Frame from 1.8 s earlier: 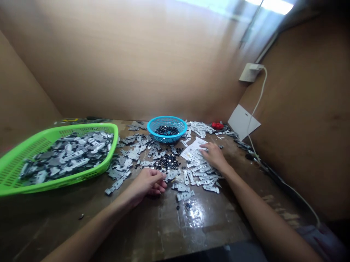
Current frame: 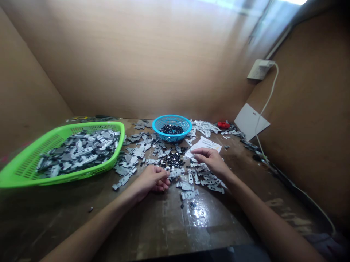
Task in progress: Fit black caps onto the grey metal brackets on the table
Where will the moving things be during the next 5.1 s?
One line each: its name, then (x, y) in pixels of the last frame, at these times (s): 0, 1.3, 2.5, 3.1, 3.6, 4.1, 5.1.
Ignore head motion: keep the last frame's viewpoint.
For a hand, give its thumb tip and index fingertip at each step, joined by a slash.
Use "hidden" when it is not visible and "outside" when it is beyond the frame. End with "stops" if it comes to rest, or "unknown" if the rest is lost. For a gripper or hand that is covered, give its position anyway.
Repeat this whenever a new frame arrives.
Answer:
grey metal cover plate: (189, 154) (177, 171) (178, 173) (176, 174) (179, 173) (178, 176) hidden
left hand: (172, 173)/(169, 178) (172, 173)/(170, 179) (176, 173)/(176, 176) (178, 178)/(177, 179) (178, 176)/(177, 177) (181, 182)/(179, 185) (140, 159)/(142, 158)
right hand: (196, 156)/(192, 153) (184, 167)/(184, 167) (182, 170)/(183, 177) (180, 171)/(180, 177) (181, 174)/(183, 179) (180, 175)/(184, 180) (191, 160)/(187, 159)

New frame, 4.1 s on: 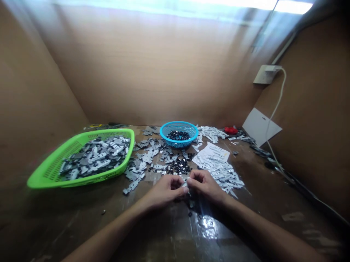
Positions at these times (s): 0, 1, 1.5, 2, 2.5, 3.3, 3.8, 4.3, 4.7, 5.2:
left hand: (188, 189)/(187, 192) (149, 164)/(151, 163) (150, 163)/(153, 162) (179, 181)/(182, 176) (177, 180)/(177, 183) (176, 175)/(174, 179) stops
right hand: (188, 181)/(192, 187) (198, 167)/(194, 165) (198, 169)/(193, 167) (191, 179)/(188, 175) (194, 180)/(188, 177) (194, 168)/(193, 168) (198, 164)/(195, 162) (193, 171)/(192, 171) (191, 174)/(188, 172) (192, 174)/(189, 172)

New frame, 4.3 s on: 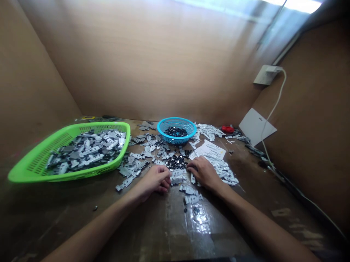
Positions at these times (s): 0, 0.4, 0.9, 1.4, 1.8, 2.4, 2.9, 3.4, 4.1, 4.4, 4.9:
grey metal cover plate: hidden hidden hidden hidden hidden hidden hidden hidden (200, 161) (196, 157) (193, 161)
right hand: (190, 168)/(189, 168) (189, 171)/(185, 169) (189, 171)/(186, 169) (188, 170)/(186, 168) (191, 167)/(188, 165) (183, 178)/(179, 177) (201, 159)/(197, 157) (211, 156)/(209, 154) (206, 159)/(204, 159) (203, 157)/(200, 155) (200, 162)/(197, 159)

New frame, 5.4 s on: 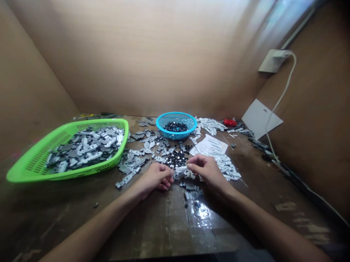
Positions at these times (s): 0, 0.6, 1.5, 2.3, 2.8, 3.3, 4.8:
grey metal bracket: hidden hidden hidden hidden (172, 164) (179, 172) (178, 173)
left hand: (175, 172)/(173, 177) (174, 172)/(173, 177) (176, 171)/(174, 176) (149, 160)/(146, 159) (173, 167)/(170, 160) (175, 171)/(173, 175) (174, 173)/(172, 178)
right hand: (189, 165)/(188, 165) (188, 167)/(187, 165) (189, 165)/(190, 173) (191, 163)/(188, 157) (187, 168)/(181, 166) (186, 171)/(184, 172) (185, 175)/(187, 172)

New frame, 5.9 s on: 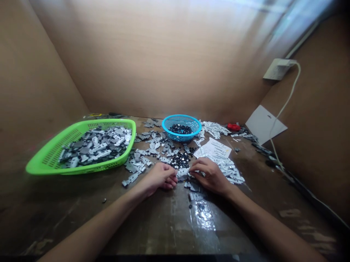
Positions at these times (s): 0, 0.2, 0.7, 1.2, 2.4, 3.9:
left hand: (179, 172)/(177, 177) (180, 172)/(177, 176) (179, 173)/(177, 178) (179, 174)/(177, 178) (180, 173)/(178, 178) (183, 179)/(181, 185)
right hand: (194, 174)/(190, 173) (193, 174)/(190, 173) (193, 158)/(189, 155) (196, 159)/(193, 157) (191, 168)/(189, 166) (185, 176)/(180, 176)

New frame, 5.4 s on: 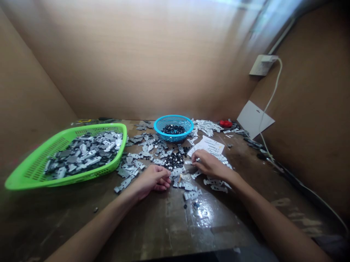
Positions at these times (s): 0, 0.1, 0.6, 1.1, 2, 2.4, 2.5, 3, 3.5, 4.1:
grey metal cover plate: (189, 162) (191, 156) (186, 157) (179, 171) (178, 172) (176, 172) (176, 172) (189, 191) stops
right hand: (196, 163)/(194, 162) (197, 157)/(195, 157) (194, 158)/(191, 156) (186, 168)/(186, 168) (184, 169)/(185, 168) (183, 169)/(184, 169) (183, 169)/(184, 169) (190, 175)/(190, 174) (185, 175)/(183, 174) (188, 172)/(185, 171)

